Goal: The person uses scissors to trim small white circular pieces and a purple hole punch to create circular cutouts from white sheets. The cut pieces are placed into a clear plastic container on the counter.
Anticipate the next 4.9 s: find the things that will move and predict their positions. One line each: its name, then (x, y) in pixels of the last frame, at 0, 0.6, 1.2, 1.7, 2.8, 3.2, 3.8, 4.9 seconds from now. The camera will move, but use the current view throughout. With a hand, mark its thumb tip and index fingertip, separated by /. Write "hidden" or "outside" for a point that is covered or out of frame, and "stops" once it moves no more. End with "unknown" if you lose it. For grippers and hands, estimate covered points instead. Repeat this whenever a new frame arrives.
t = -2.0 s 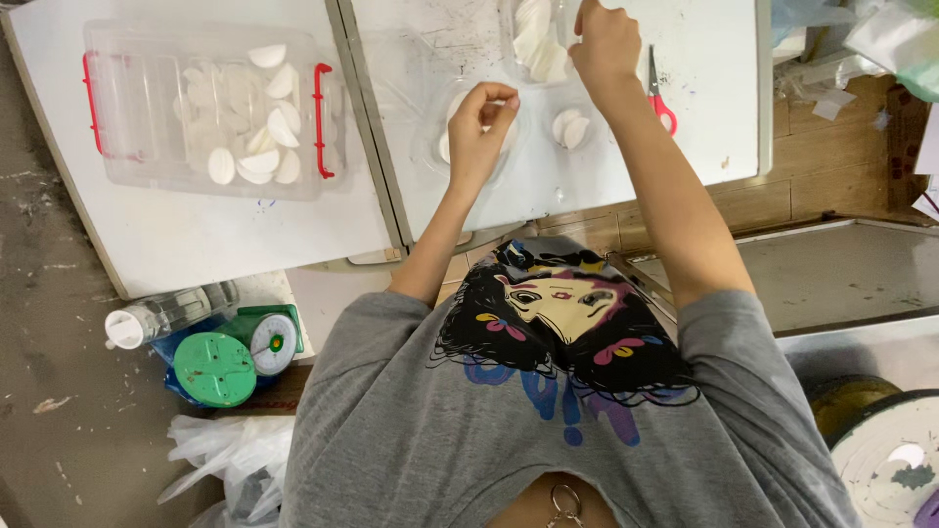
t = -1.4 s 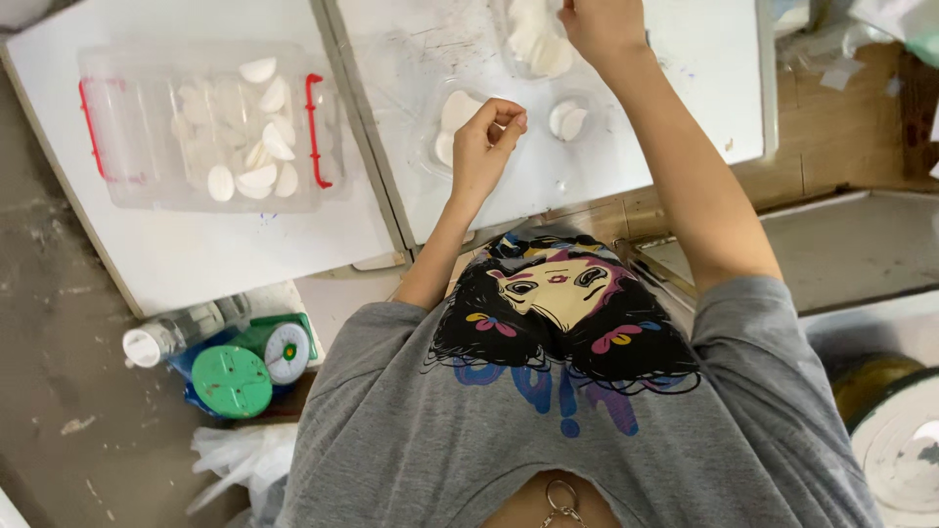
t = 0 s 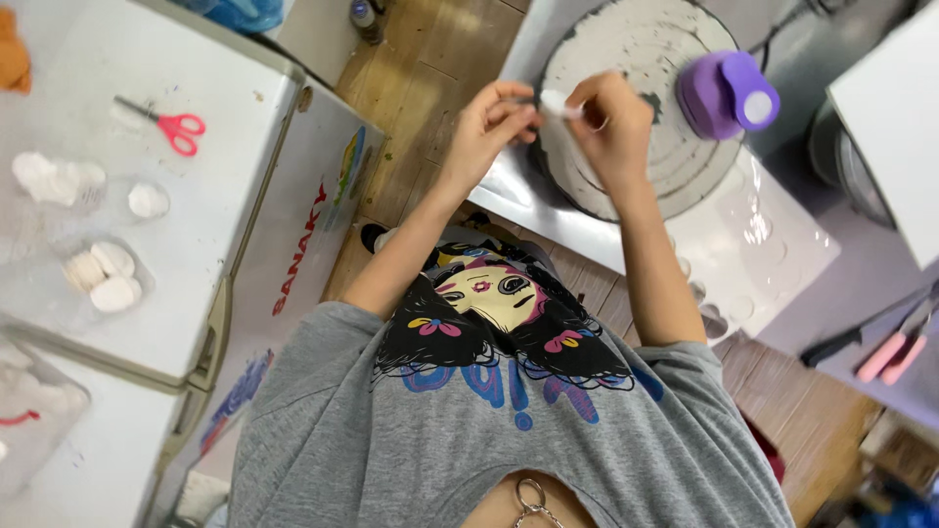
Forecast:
pink-handled scissors: (164, 123) (164, 123) (164, 123) (164, 123) (185, 112) (237, 122) (191, 141) (107, 158)
small white crescent-shaped piece: (558, 104) (248, 131) (15, 195) outside (4, 194) outside (2, 130) (31, 120)
left hand: (530, 114)/(530, 101) (231, 147)/(202, 120) outside outside (3, 202)/outside outside outside (24, 128)/outside
right hand: (565, 110)/(577, 107) (289, 149)/(272, 121) (76, 197)/(53, 180) (46, 194)/(18, 175) (200, 142)/(188, 108) (248, 142)/(231, 100) (192, 169)/(193, 158) (98, 186)/(119, 173)

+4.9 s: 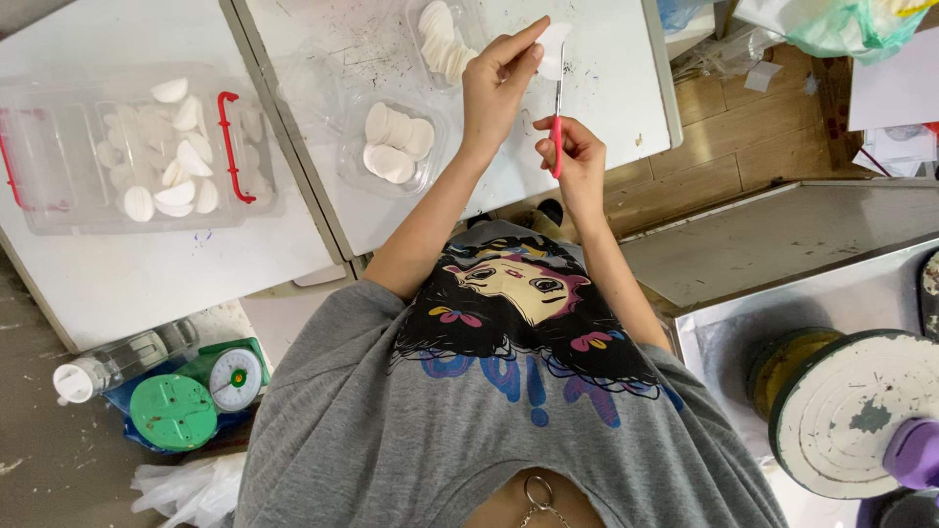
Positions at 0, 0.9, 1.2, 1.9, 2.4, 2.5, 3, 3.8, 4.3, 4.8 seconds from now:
pink-handled scissors: (558, 120) (555, 117) (557, 100) (544, 110) (588, 102) (593, 107) stops
small white crescent-shaped piece: (552, 51) (547, 48) (549, 54) (493, 105) hidden hidden hidden hidden hidden hidden
left hand: (540, 51)/(544, 20) (535, 49)/(539, 17) (539, 54)/(543, 24) (488, 99)/(482, 85) (500, 119)/(501, 117) (525, 119)/(525, 116) (687, 310)/(690, 305) (735, 498)/(763, 498) (768, 481)/(787, 479) outside/(842, 525)
right hand: (539, 138)/(537, 126) (535, 137)/(535, 128) (539, 122)/(536, 108) (532, 131)/(550, 108) (577, 146)/(593, 116) (583, 163)/(599, 135) (686, 375)/(694, 369) outside outside outside

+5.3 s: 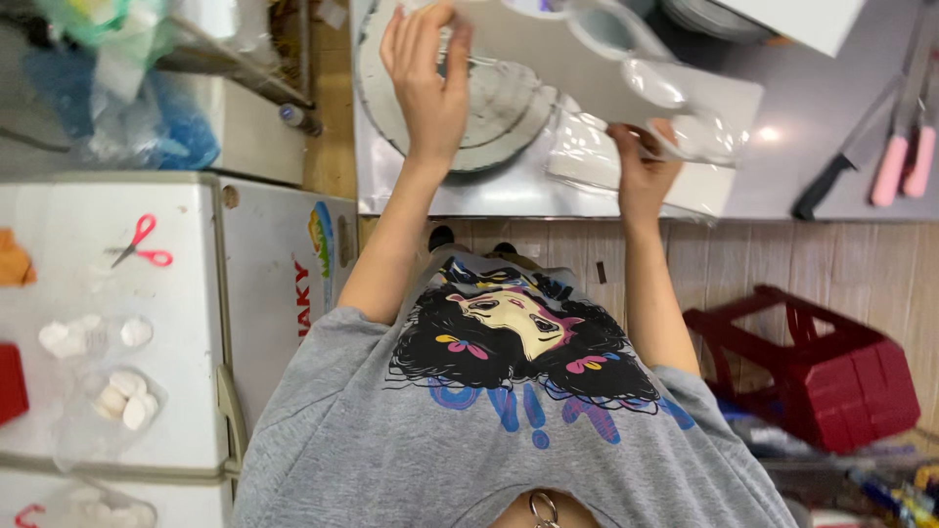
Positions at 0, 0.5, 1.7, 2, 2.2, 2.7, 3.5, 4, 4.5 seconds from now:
pink-handled scissors: (136, 246) (136, 246) (136, 246) (147, 241) (163, 235) (90, 322) (74, 311) (76, 306) (49, 290)
white sheet with punched circular holes: (587, 66) (445, 71) (68, 377) (11, 403) outside outside outside outside outside
left hand: (467, 33)/(458, 19) (381, 63)/(377, 54) (63, 417)/(57, 418) (13, 436)/outside outside outside outside outside outside
right hand: (619, 131)/(626, 125) (538, 110)/(539, 101) (205, 243)/(184, 232) (183, 234)/(164, 225) (197, 237)/(181, 222) (115, 317)/(128, 317) (96, 313)/(112, 310) (99, 310)/(113, 306) (71, 292)/(92, 292)

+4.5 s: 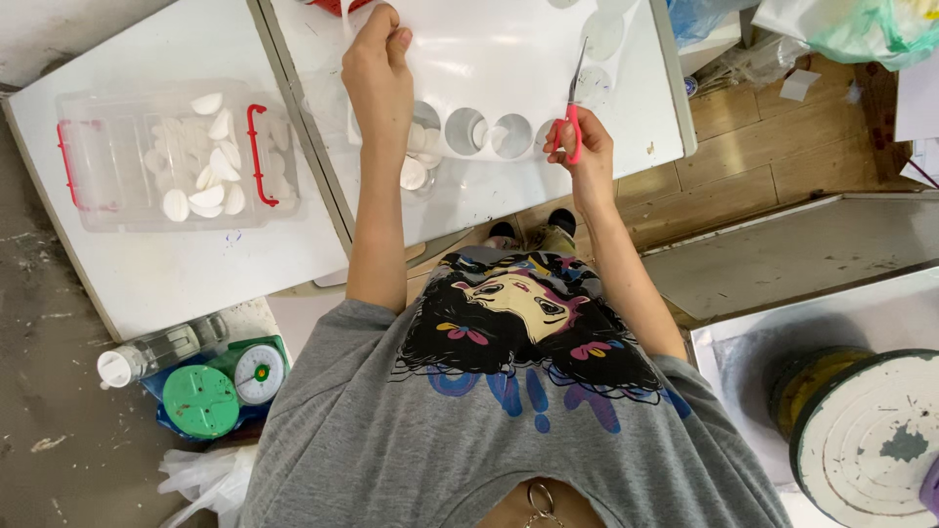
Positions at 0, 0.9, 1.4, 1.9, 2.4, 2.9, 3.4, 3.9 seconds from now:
pink-handled scissors: (572, 106) (631, 66) (636, 46) (654, 49) (717, 72) (561, 164) (560, 160) (582, 119)
white sheet with punched circular holes: (491, 47) (510, 92) (559, 97) (559, 80) (541, 65) (529, 58) (515, 51) (536, 60)
left hand: (401, 29)/(393, 39) (468, 23)/(478, 18) (537, 69)/(534, 41) (518, 95)/(505, 88) (494, 62)/(488, 61) (473, 41)/(467, 47) (462, 36)/(457, 46) (485, 52)/(480, 56)
right hand: (566, 120)/(556, 119) (578, 111)/(643, 33) (591, 67)/(633, 43) (599, 62)/(652, 33) (663, 91)/(705, 63) (546, 180)/(543, 164) (541, 180)/(542, 165) (563, 139)/(559, 125)

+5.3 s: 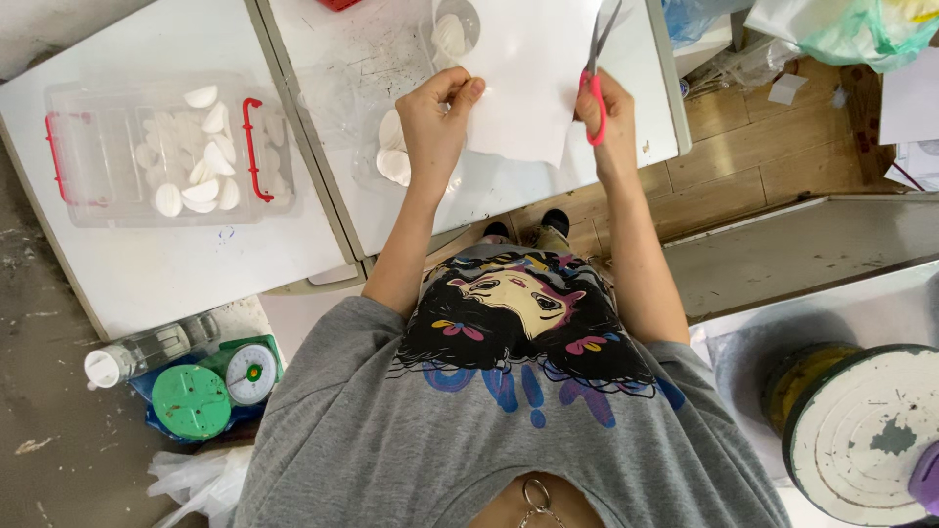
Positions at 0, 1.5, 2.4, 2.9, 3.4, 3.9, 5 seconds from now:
pink-handled scissors: (591, 75) (682, 57) (587, 131) (581, 119) (572, 124) (579, 88) (633, 77)
white sheet with punched circular holes: (525, 70) (551, 45) (465, 46) (480, 53) (454, 53) (473, 60) (522, 35)
left hand: (481, 82)/(474, 84) (582, 164)/(568, 167) (534, 48)/(544, 63) (536, 56)/(545, 61) (520, 53)/(528, 69) (530, 76)/(537, 88) (560, 122)/(550, 69)
right hand: (582, 95)/(575, 103) (624, 39)/(659, 39) (556, 155)/(569, 120) (551, 137)/(560, 112) (547, 142)/(550, 129) (556, 105)/(554, 99) (587, 84)/(599, 94)

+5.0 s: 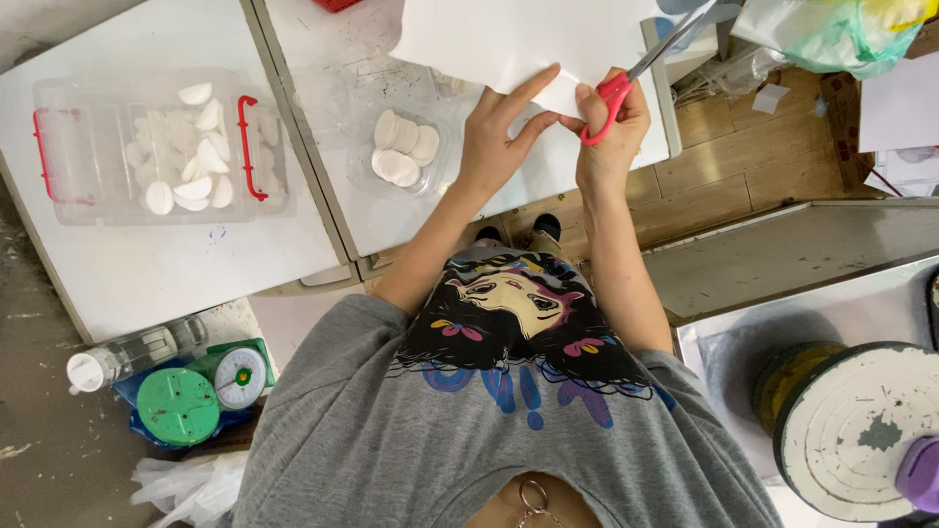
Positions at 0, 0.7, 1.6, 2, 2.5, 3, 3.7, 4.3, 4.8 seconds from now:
pink-handled scissors: (628, 79) (595, 88) (573, 122) (576, 127) (576, 129) (573, 125) (587, 82) (610, 116) (624, 110)
white sheet with punched circular holes: (521, 37) (494, 51) (499, 59) (498, 63) (501, 62) (500, 68) (519, 80) (503, 78) (535, 112)
left hand: (557, 122)/(548, 70) (537, 106)/(534, 77) (475, 102)/(485, 71) (475, 110)/(490, 81) (479, 113)/(497, 86) (482, 125)/(498, 99) (515, 104)/(515, 66) (508, 93)/(501, 59) (446, 54)/(465, 11)
right hand: (584, 85)/(595, 95) (579, 106)/(571, 102) (558, 151)/(553, 127) (561, 156)/(558, 136) (560, 157)/(561, 139) (555, 148)/(562, 141) (546, 102)/(568, 86) (558, 136)/(577, 112) (564, 123)/(595, 103)

